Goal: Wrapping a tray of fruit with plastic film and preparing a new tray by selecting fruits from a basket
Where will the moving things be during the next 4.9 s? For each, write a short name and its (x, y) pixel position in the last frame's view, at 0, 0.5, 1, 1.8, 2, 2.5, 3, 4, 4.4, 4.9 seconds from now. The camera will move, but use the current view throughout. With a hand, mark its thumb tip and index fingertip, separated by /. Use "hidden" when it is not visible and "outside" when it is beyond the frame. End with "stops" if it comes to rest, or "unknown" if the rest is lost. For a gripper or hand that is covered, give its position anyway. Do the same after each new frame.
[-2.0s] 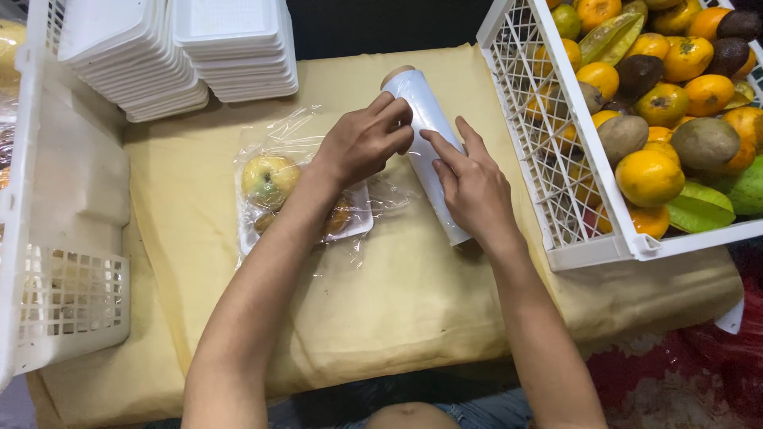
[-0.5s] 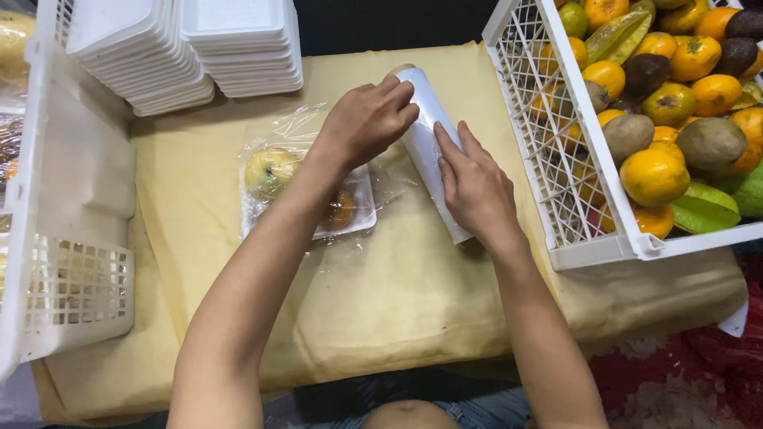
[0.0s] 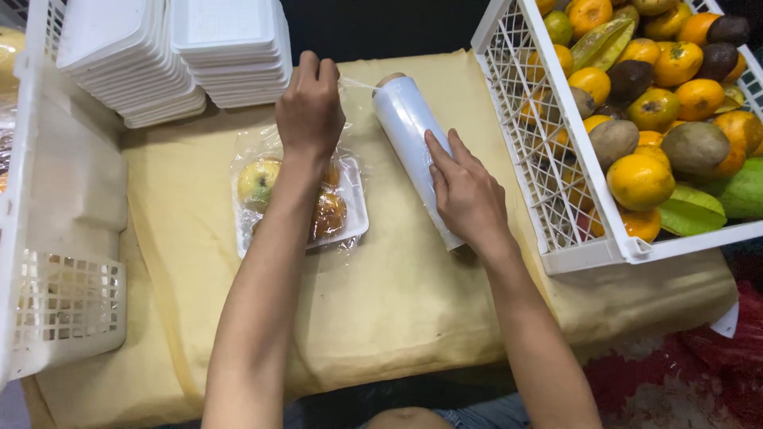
roll of plastic film: (423, 161) (433, 156) (444, 156) (500, 139) stops
left hand: (311, 87)/(324, 85) (264, 63)/(269, 56) (387, 97)/(397, 82) (389, 103)/(408, 91) (363, 115)/(365, 95) (356, 163)/(351, 159) (352, 143)/(344, 149) (337, 128)/(341, 149) (356, 125)/(347, 133) (244, 165)/(268, 158)
right hand: (436, 170)/(428, 134) (450, 161)/(445, 126) (451, 157)/(453, 128) (368, 175)/(368, 179) (393, 197)/(395, 204) (383, 219)/(383, 227) (387, 206)/(383, 212) (369, 189)/(358, 154) (327, 196)/(355, 144) (334, 200)/(340, 145)

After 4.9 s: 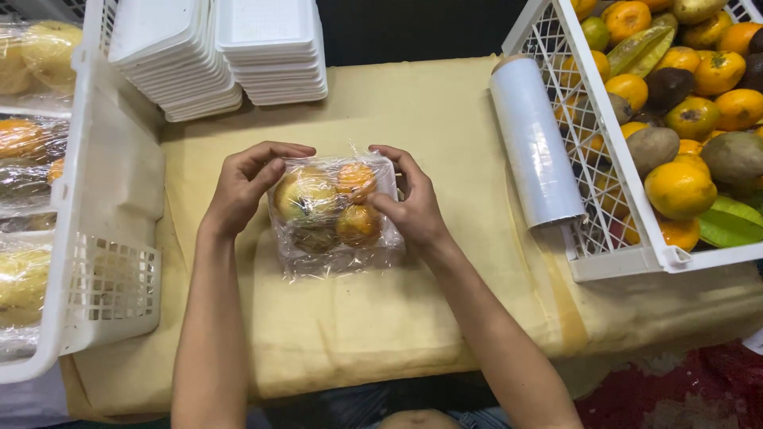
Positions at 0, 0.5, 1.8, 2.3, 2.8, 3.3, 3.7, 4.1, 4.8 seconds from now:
film-wrapped tray of fruit: (333, 209) (329, 208) (330, 223) (343, 183) (364, 127) (369, 172) (381, 200) stops
left hand: (285, 159)/(305, 153) (275, 147)/(284, 150) (267, 180)/(293, 178) (206, 144)/(249, 119) (320, 162)/(301, 137) (326, 174)/(319, 145) (341, 187)/(340, 159) (347, 171)/(340, 163) (346, 160)/(342, 168)
right hand: (367, 196)/(375, 143) (362, 162)/(369, 154) (290, 214)/(306, 177) (352, 148)/(356, 122) (420, 123)/(411, 97) (417, 131)/(411, 94) (407, 138)/(406, 138) (422, 125)/(421, 128) (423, 129)/(410, 119)

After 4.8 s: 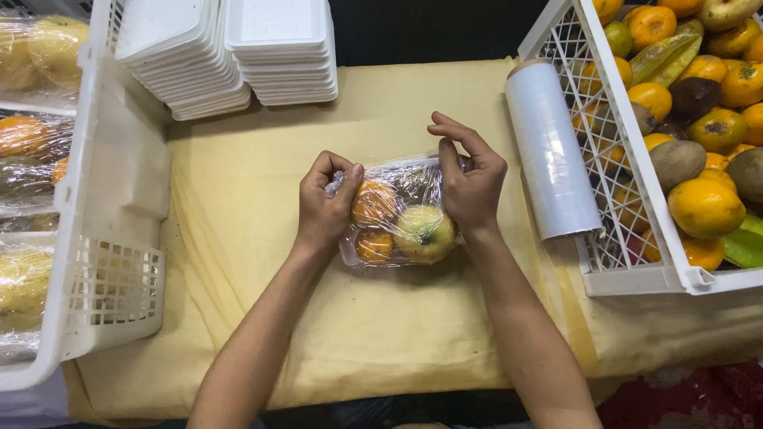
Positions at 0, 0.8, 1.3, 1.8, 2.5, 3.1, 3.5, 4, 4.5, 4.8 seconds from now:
film-wrapped tray of fruit: (396, 214) (400, 220) (398, 219) (399, 220) (398, 192) (362, 185) (262, 220) (53, 189) outside hidden
left hand: (361, 167)/(357, 175) (357, 182)/(375, 172) (346, 175)/(359, 182) (338, 169)/(355, 179) (318, 165)/(336, 149) (297, 198)/(310, 180) (182, 266)/(204, 233) outside/(23, 215) outside outside
right hand: (443, 139)/(431, 128) (448, 162)/(416, 157) (440, 154)/(414, 144) (419, 172)/(407, 136) (453, 133)/(435, 135) (442, 140)/(415, 134) (374, 177)/(345, 147) (228, 188)/(227, 88) (80, 84)/outside outside

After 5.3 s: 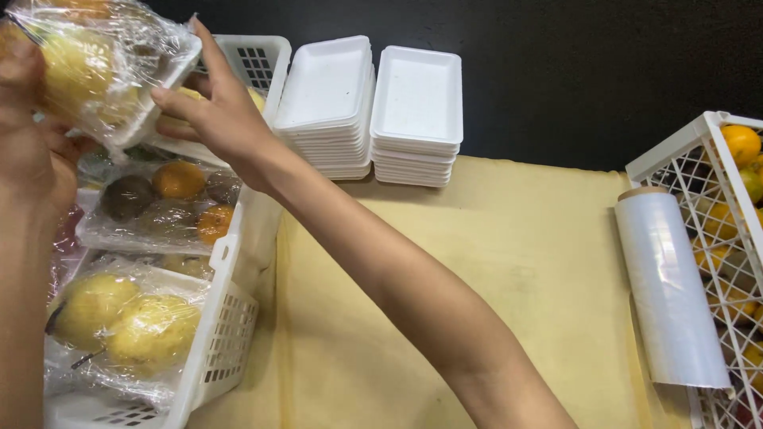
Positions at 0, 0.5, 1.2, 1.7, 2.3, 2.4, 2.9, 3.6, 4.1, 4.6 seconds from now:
film-wrapped tray of fruit: (95, 69) (72, 46) (99, 70) (118, 91) (118, 91) (118, 91) (118, 91) (118, 91) hidden hidden
empty white foam tray: (418, 95) (418, 95) (418, 95) (418, 95) (417, 93) (419, 95) (450, 94) (482, 281) (477, 292) (481, 295)
left hand: (31, 55)/(52, 38) (20, 24)/(31, 38) (35, 49)/(59, 68) unknown
right hand: (156, 92)/(195, 19) (134, 108)/(132, 54) (177, 109)/(164, 64) (480, 92)/(476, 70) (463, 124)/(468, 113) (462, 127)/(469, 115) (478, 169)/(500, 141) (560, 262)/(557, 240) (541, 268)/(541, 255) (546, 270)/(545, 257)

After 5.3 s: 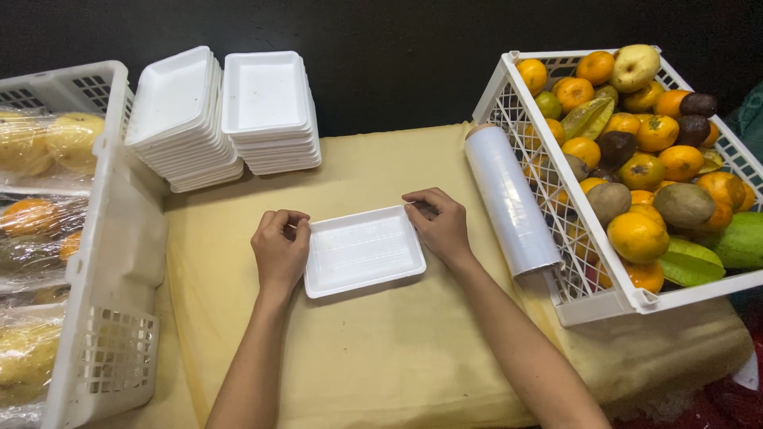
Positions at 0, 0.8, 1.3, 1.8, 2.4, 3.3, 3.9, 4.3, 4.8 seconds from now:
bright orange mandarin: (531, 76) (531, 76) (531, 76) (528, 76) (515, 63) (335, 215) (325, 233) stops
left hand: (304, 225)/(306, 222) (314, 216)/(318, 207) (428, 196)/(430, 181) (483, 169)/(488, 156) (477, 164)/(470, 139) (333, 234)/(315, 197) (324, 249)/(313, 215) (323, 252)/(317, 217) (326, 258)/(319, 215)
right hand: (409, 208)/(404, 198) (594, 124)/(591, 100) (560, 76)/(553, 40) (539, 90)/(530, 60) (521, 77)/(521, 33) (343, 236)/(341, 185) (332, 250)/(332, 210) (337, 252)/(335, 215) (342, 238)/(338, 206)

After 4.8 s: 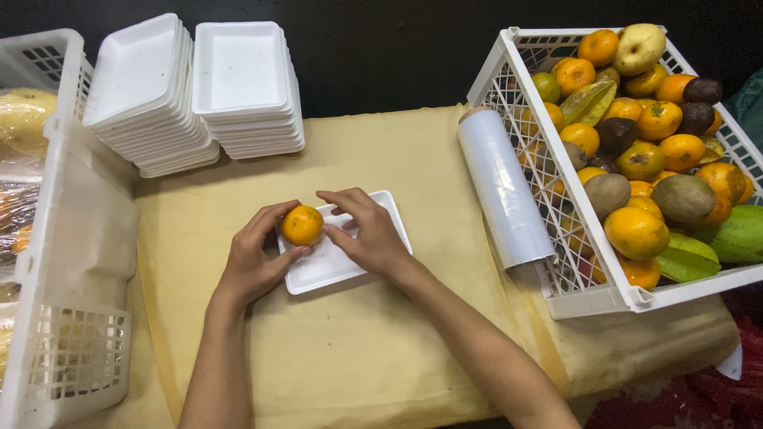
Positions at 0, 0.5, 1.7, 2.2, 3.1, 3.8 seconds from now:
blemished yellow-orange mandarin: (546, 118) (546, 118) (549, 116) (589, 79) (491, 113) (385, 182)
left hand: (308, 251)/(300, 205) (308, 249)/(297, 203) (309, 253)/(293, 196) (296, 240)/(274, 190) (480, 183)/(435, 99) (385, 210)/(359, 158)
right hand: (324, 230)/(321, 195) (485, 206)/(491, 168) (551, 130)/(536, 99) (595, 102)/(594, 49) (512, 145)/(508, 64) (394, 211)/(395, 145)

